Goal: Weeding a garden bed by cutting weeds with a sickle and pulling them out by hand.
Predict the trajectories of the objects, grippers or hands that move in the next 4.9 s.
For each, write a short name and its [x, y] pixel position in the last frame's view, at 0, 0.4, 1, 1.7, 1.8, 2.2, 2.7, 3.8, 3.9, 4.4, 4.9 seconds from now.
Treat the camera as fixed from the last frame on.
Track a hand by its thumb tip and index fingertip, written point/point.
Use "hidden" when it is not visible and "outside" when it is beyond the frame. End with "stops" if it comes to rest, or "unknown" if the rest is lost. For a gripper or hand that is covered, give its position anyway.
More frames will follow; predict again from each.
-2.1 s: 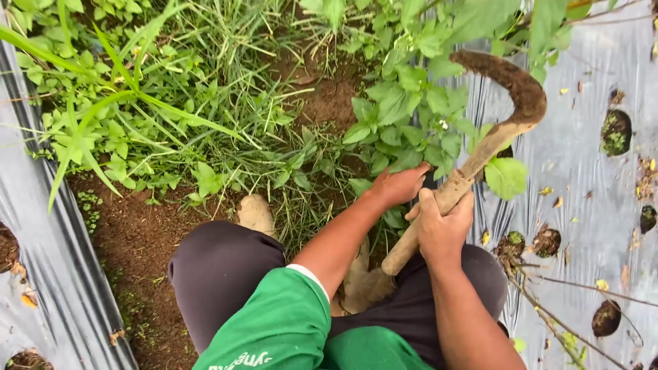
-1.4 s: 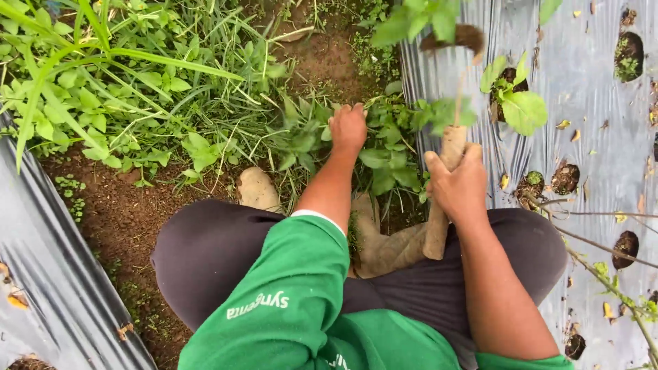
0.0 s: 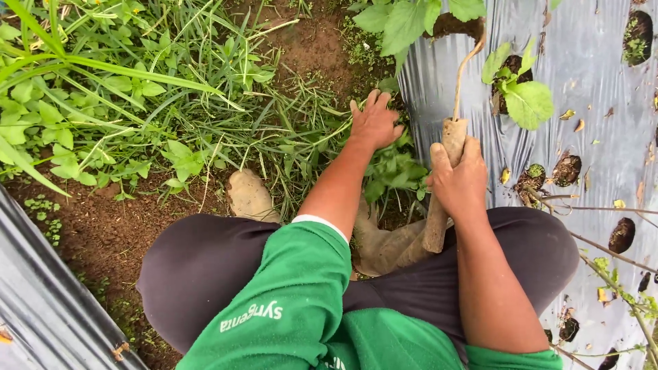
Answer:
sickle with wooden handle: [455, 124] [426, 133] [414, 137] [429, 129] [408, 148] [425, 136] [402, 153] [426, 144] [422, 144] [425, 131] [422, 140]
bunch of broad-leaved weeds: [365, 139] [361, 144] [353, 144] [351, 144] [352, 143] [347, 149] [348, 155] [360, 147] [361, 148] [348, 143] [346, 152]
left hand: [401, 124]/[398, 119] [364, 130]/[370, 90] [373, 117]/[368, 107] [362, 118]/[363, 114] [361, 118]/[361, 114] [359, 121]/[357, 117] [358, 127]/[355, 124] [381, 106]/[375, 103] [381, 106]/[373, 104] [348, 104]/[342, 105] [382, 100]/[371, 88]
right hand: [438, 145]/[449, 147] [418, 152]/[430, 151] [407, 154]/[419, 155] [412, 153]/[422, 154] [401, 165]/[413, 168] [417, 155]/[424, 159] [402, 170]/[409, 170] [417, 164]/[433, 164] [412, 165]/[429, 166] [409, 157]/[422, 158] [416, 159]/[424, 163]

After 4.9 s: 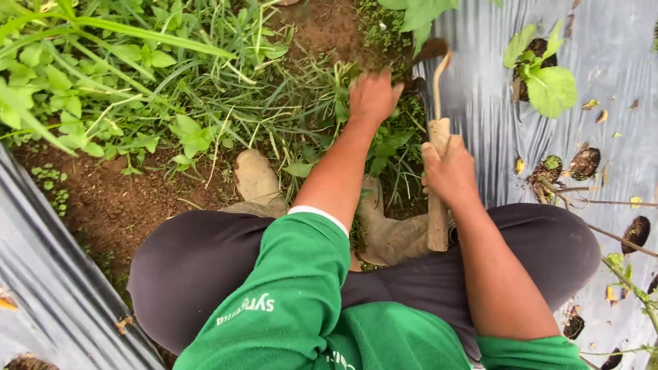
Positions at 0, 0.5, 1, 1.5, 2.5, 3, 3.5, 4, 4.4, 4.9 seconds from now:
sickle with wooden handle: [439, 124] [441, 115] [440, 126] [432, 123] [456, 136] [444, 142] [444, 149] [439, 140] [436, 142] [433, 142]
bunch of broad-leaved weeds: [360, 134] [360, 127] [357, 136] [356, 148] [340, 156] stops
left hand: [398, 84]/[386, 72] [381, 101]/[381, 94] [369, 99]/[363, 96] [370, 110]/[369, 118] [414, 104]/[400, 96] [387, 114]/[386, 121] [401, 120]/[393, 124] [406, 118]/[392, 124] [393, 117]/[385, 123] [395, 122]/[386, 126]
right hand: [431, 144]/[439, 149] [426, 136]/[435, 138] [429, 148]/[439, 150] [424, 146]/[433, 146] [440, 159]/[454, 166] [434, 166]/[449, 167] [439, 171]/[453, 174] [430, 161]/[448, 162] [427, 165]/[445, 167] [419, 164]/[437, 168]

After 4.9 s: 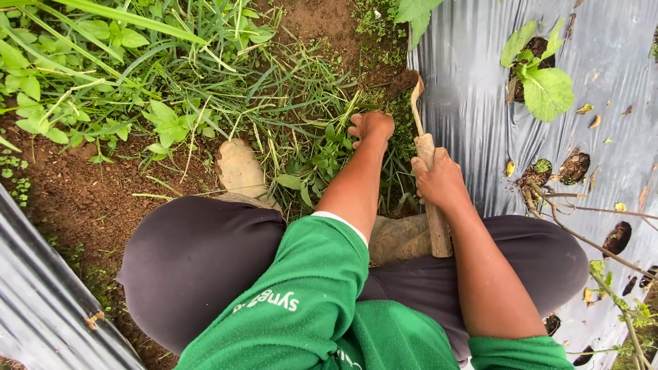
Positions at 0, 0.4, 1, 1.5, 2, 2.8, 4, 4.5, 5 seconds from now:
sickle with wooden handle: [424, 140] [422, 138] [418, 151] [427, 137] [419, 139] [441, 109] [478, 118] stops
bunch of broad-leaved weeds: [324, 156] [324, 156] [324, 156] [324, 156] [318, 149] [292, 159] [332, 151] stops
clump of long grass weeds: [306, 84] [306, 84] [306, 84] [306, 84] [306, 84] [306, 84] [319, 83] [325, 86] [325, 86]
left hand: [386, 116]/[377, 120] [377, 114]/[369, 117] [364, 112]/[357, 115] [390, 115]/[373, 102] [358, 129]/[356, 121] [332, 113]/[318, 102] [351, 105]/[344, 80] [387, 102]/[386, 103] [401, 139]/[399, 123]
right hand: [408, 163]/[426, 167] [414, 158]/[428, 160] [415, 168]/[426, 168] [421, 162]/[432, 162] [408, 165]/[421, 169] [429, 135]/[436, 141] [459, 139]/[469, 152] [458, 138]/[465, 152] [455, 138]/[463, 154]

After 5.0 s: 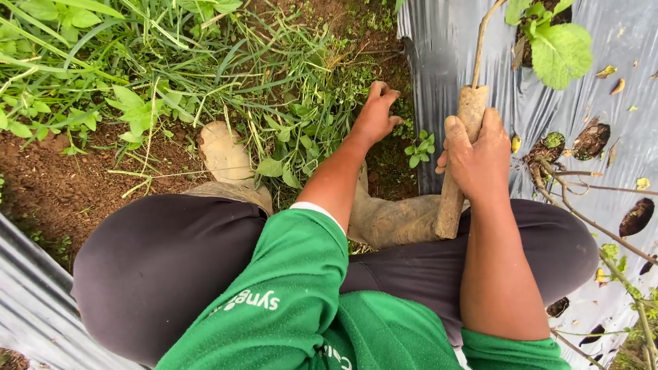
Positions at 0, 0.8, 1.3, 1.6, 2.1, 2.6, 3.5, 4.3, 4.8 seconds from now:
sickle with wooden handle: [474, 92] [482, 93] [483, 91] [478, 93] [476, 94] [475, 92] [393, 99] [373, 110] [363, 104]
bunch of broad-leaved weeds: [296, 140] [296, 140] [296, 140] [296, 140] [296, 140] [296, 140] [291, 191] [319, 189] [319, 189]
small leafy weed sprig: [419, 149] [412, 113] [407, 123] [394, 80] [352, 57] [359, 59] hidden hidden hidden
clump of long grass weeds: [303, 62] [303, 62] [303, 62] [303, 62] [303, 57] [291, 54] [280, 61] [280, 61] [290, 55]
left hand: [400, 116]/[397, 98] [403, 123]/[409, 117] [399, 134]/[400, 99] [382, 101]/[382, 85] [326, 68]/[331, 57] [307, 86]/[333, 55] [307, 166]/[309, 159] [334, 89]/[320, 74] [322, 73]/[318, 83]
right hand: [451, 117]/[460, 134] [461, 117]/[467, 132] [460, 112]/[465, 134] [457, 117]/[464, 135] [452, 120]/[467, 135] [450, 121]/[465, 134] [380, 126]/[390, 128] [353, 128]/[363, 133] [349, 126]/[365, 127]

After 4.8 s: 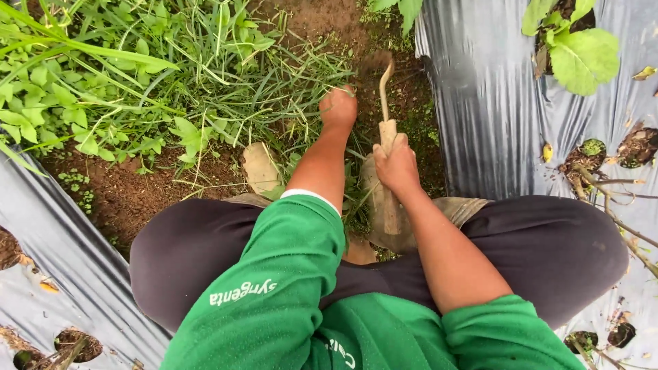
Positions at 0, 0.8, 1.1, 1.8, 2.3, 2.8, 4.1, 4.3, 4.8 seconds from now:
sickle with wooden handle: [388, 126] [385, 136] [406, 112] [376, 115] [391, 106] [382, 125] [416, 92] [393, 95] [393, 95]
clump of long grass weeds: [321, 84] [316, 86] [315, 83] [303, 92] [304, 92] [306, 89] [290, 96] [293, 83] [307, 104]
left hand: [351, 98]/[348, 107] [342, 107]/[340, 112] [351, 86]/[355, 72] [332, 85]/[336, 84] [347, 99]/[337, 93] [337, 96]/[334, 96] [326, 105]/[317, 100] [329, 79]/[310, 70] [318, 97]/[319, 107]
right hand: [375, 147]/[390, 147] [378, 159]/[389, 157] [393, 132]/[404, 135] [368, 137]/[378, 133] [376, 135]/[388, 132] [375, 149]/[389, 146] [412, 121]/[430, 112] [389, 119]/[405, 107] [385, 113]/[393, 112]

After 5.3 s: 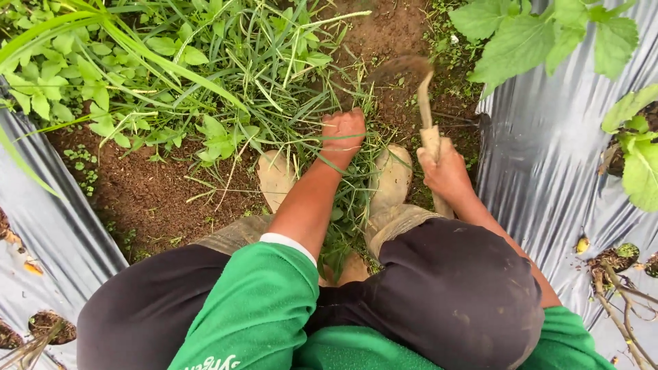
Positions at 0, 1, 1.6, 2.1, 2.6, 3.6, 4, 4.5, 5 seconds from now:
sickle with wooden handle: [430, 133] [448, 113] [422, 111] [433, 111] [441, 121] [432, 136] [436, 150] [446, 149] [442, 150]
clump of long grass weeds: [344, 121] [345, 116] [344, 115] [343, 115] [349, 128] [342, 133] [333, 130] [339, 123] [337, 132]
left hand: [356, 119]/[355, 124] [360, 104]/[360, 92] [350, 96]/[352, 86] [358, 95]/[348, 90] [357, 119]/[356, 125] [356, 128]/[350, 133] [345, 124]/[338, 131] [375, 137]/[376, 112] [360, 134]/[357, 144]
right hand: [425, 151]/[432, 147] [435, 134]/[440, 134] [418, 133]/[425, 132] [426, 133]/[434, 130] [434, 145]/[441, 141] [422, 160]/[438, 158] [428, 174]/[444, 169] [435, 176]/[451, 171] [427, 173]/[445, 170]

